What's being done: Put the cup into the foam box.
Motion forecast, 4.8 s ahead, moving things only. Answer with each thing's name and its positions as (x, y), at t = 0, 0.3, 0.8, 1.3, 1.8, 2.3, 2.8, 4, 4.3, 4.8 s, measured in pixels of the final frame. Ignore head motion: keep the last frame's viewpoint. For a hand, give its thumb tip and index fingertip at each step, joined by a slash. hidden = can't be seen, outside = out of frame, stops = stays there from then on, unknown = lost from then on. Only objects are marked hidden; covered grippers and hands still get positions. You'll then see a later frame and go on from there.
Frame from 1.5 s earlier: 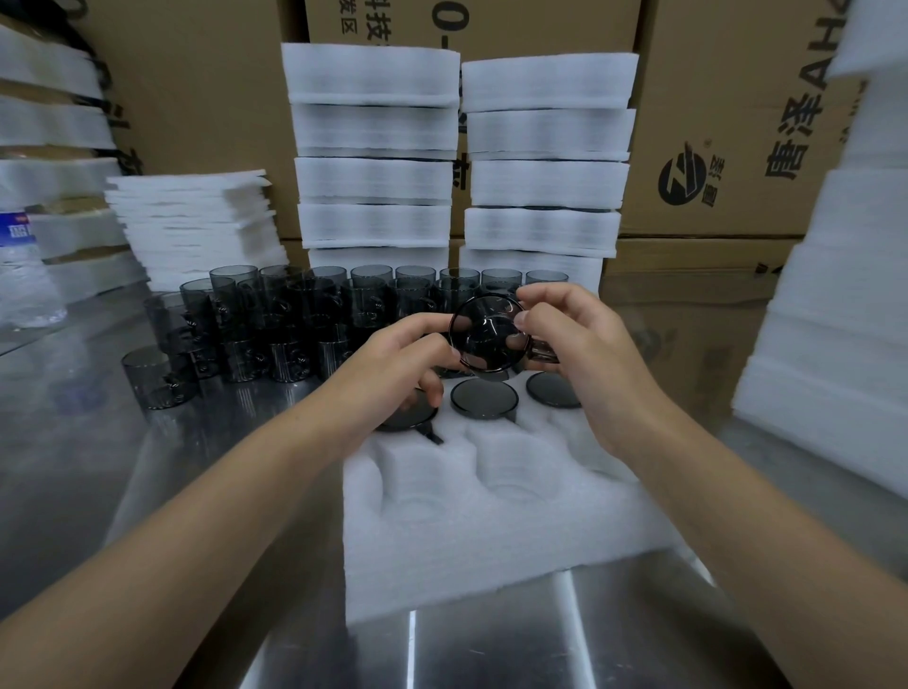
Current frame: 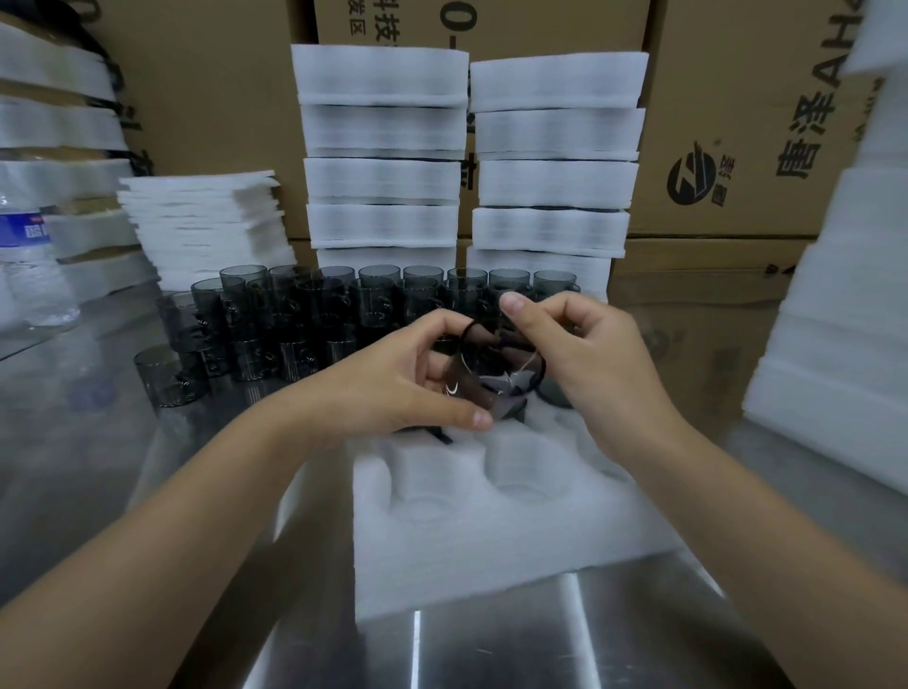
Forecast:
smoky glass cup with handle: (495, 369) (481, 335) (430, 428) (420, 453) (421, 457) (419, 457) (417, 466) (411, 475) (422, 475) (428, 473)
left hand: (485, 426)/(497, 346) (495, 397)/(458, 319) (380, 425)/(420, 372) (377, 430)/(423, 386) (381, 428)/(426, 390) (371, 427)/(424, 391) (367, 429)/(422, 395) (367, 451)/(424, 408) (383, 446)/(423, 406) (374, 478)/(397, 369)
right hand: (500, 291)/(519, 329) (447, 367)/(472, 293) (431, 438)/(424, 363) (409, 507)/(393, 402) (420, 502)/(377, 396) (413, 504)/(389, 395) (409, 492)/(363, 398) (396, 538)/(352, 423) (409, 528)/(366, 437) (433, 425)/(424, 368)

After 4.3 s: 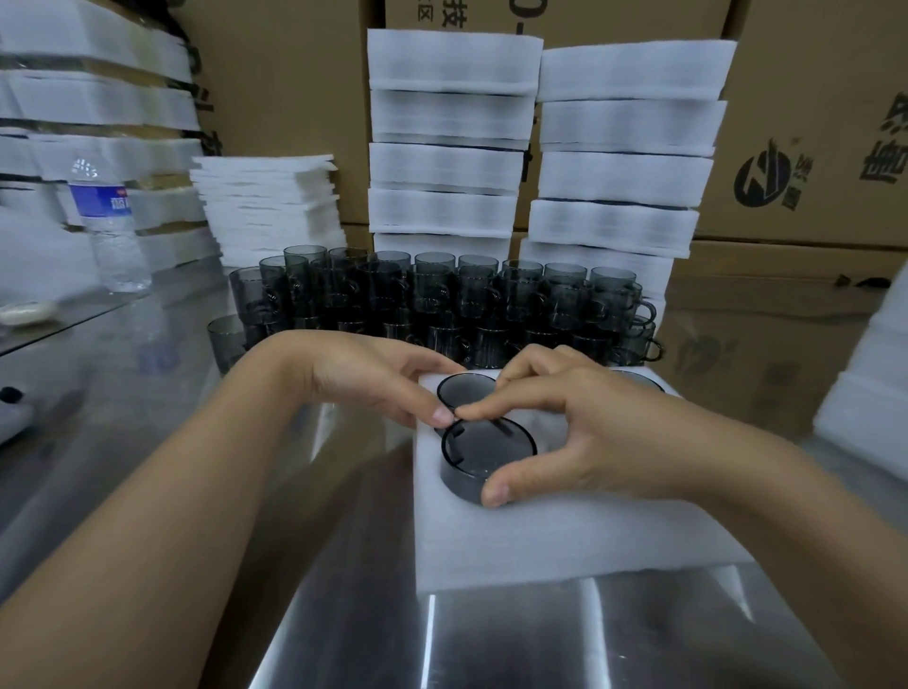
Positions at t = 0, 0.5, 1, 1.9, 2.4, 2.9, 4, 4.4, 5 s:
smoky glass cup with handle: (487, 459) (488, 458) (489, 464) (482, 466) (478, 476) (472, 487) hidden hidden hidden
ribbed smoky glass cup: (228, 341) (228, 341) (228, 341) (228, 341) (228, 341) (228, 341) (255, 334) (294, 377) (299, 367)
left hand: (445, 427)/(481, 393) (440, 457)/(454, 354) (453, 462)/(464, 365) (445, 474)/(471, 369) unknown
right hand: (489, 506)/(436, 416) (507, 410)/(486, 356) (487, 430)/(479, 369) (483, 377)/(475, 372) (325, 375)/(381, 318) (367, 357)/(413, 329) (377, 389)/(400, 407) (372, 395)/(396, 403) (371, 398)/(396, 404)

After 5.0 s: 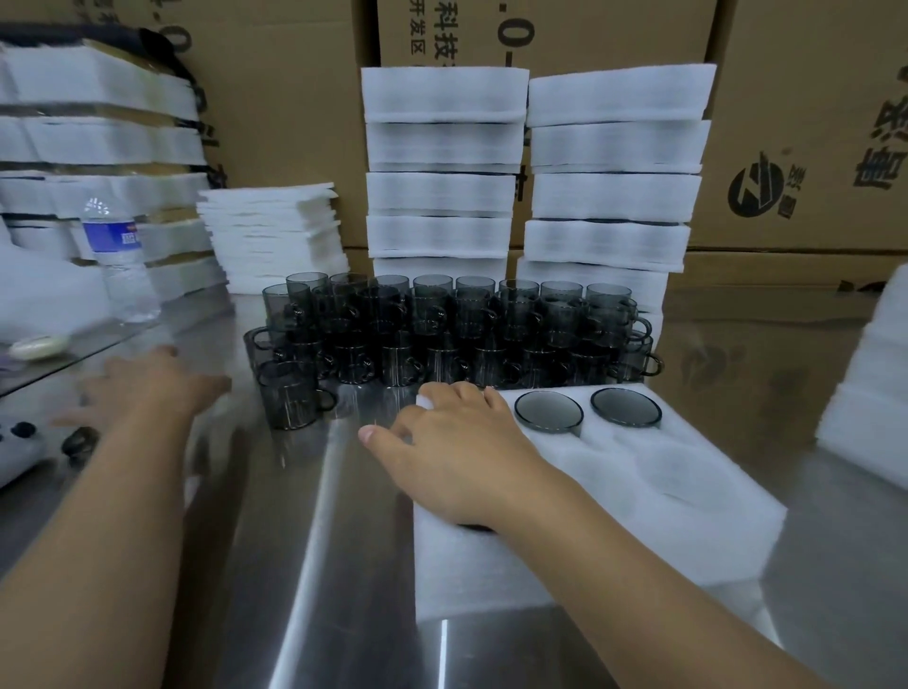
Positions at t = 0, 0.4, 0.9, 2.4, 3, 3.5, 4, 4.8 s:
smoky glass cup with handle: (85, 442) (182, 372) (339, 261) (527, 356) (536, 362) (568, 354) (565, 373) (559, 378)
left hand: (227, 378)/(170, 353) (209, 390)/(192, 364) (380, 266)/(301, 197) (535, 413)/(537, 330) (537, 421)/(546, 333) (544, 396)/(532, 316) (558, 427)/(551, 309) (560, 434)/(553, 312)
right hand: (367, 425)/(394, 429) (363, 429)/(391, 430) (395, 367)/(402, 406) (535, 356)/(527, 333) (553, 328)/(536, 339) (574, 300)/(571, 313) (570, 316)/(555, 332) (556, 320)/(557, 330)

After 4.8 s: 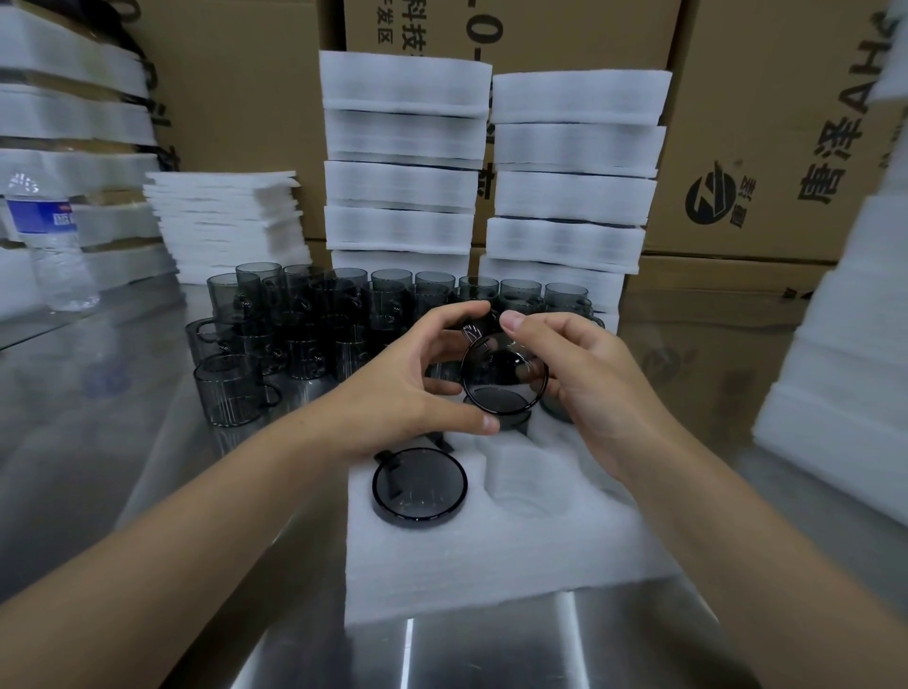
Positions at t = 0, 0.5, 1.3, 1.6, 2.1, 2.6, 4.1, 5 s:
smoky glass cup with handle: (504, 374) (506, 371) (515, 420) (535, 453) (531, 456) (529, 461) (532, 473) (530, 481)
left hand: (502, 431)/(503, 307) (502, 429)/(500, 308) (481, 337)/(489, 316) (462, 308)/(496, 321) (497, 386)/(500, 334) (506, 417)/(517, 349) (507, 449)/(530, 376) (504, 454)/(506, 382)
right hand: (502, 314)/(506, 326) (507, 308)/(498, 333) (528, 423)/(484, 339) (541, 463)/(476, 404) (524, 373)/(488, 368) (503, 426)/(480, 387) (505, 476)/(495, 388) (470, 355)/(491, 349)

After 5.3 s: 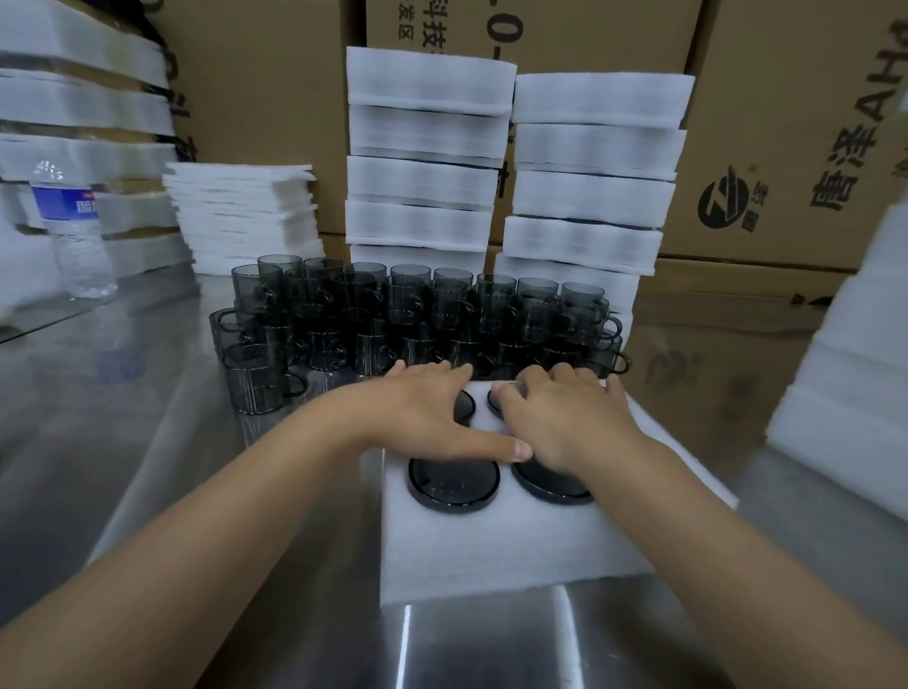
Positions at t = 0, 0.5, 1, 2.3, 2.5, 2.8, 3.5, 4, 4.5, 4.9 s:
smoky glass cup with handle: (553, 476) (550, 481) (446, 447) stops
ribbed smoky glass cup: (257, 379) (257, 379) (257, 379) (257, 379) (270, 384) (274, 377) (337, 260) (523, 337) (536, 333) (525, 331)
white foam tray with six holes: (542, 490) (542, 490) (532, 488) (425, 465) stops
left hand: (531, 455)/(477, 368) (531, 472)/(517, 383) (533, 453)/(518, 380) (300, 363)/(260, 347) (309, 367)/(263, 373) (329, 365)/(270, 382) (366, 286)/(337, 269) (528, 404)/(534, 355) (504, 385)/(500, 315) (468, 366)/(475, 342)
right hand: (506, 385)/(524, 385) (499, 374)/(530, 379) (519, 342)/(524, 378) (473, 394)/(477, 396) (472, 398)/(475, 393) (471, 398)/(474, 392) (474, 385)/(477, 394) (540, 305)/(529, 325) (540, 321)/(533, 327) (522, 355)/(521, 291)

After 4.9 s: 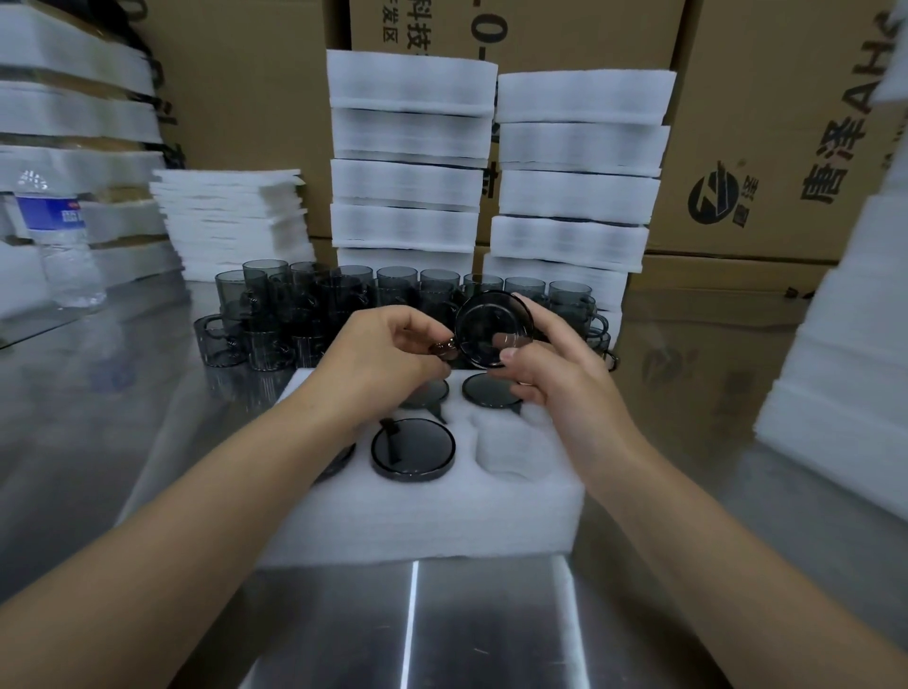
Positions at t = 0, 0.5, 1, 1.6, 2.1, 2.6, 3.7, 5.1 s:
ribbed smoky glass cup: (492, 331) (489, 328) (489, 329) (493, 325) (496, 325) (520, 330) (519, 425) (513, 438)
left hand: (448, 367)/(453, 343) (448, 370)/(455, 356) (449, 371)/(458, 357) (451, 358)/(457, 347) (464, 364)/(465, 350) (469, 326)/(480, 324) (474, 385)/(505, 380) (495, 377)/(490, 372)
right hand: (499, 355)/(499, 291) (494, 341)/(503, 288) (495, 341)/(504, 289) (499, 336)/(507, 286) (504, 333)/(504, 290) (524, 303)/(528, 302) (496, 453)/(470, 395) (490, 358)/(472, 376)

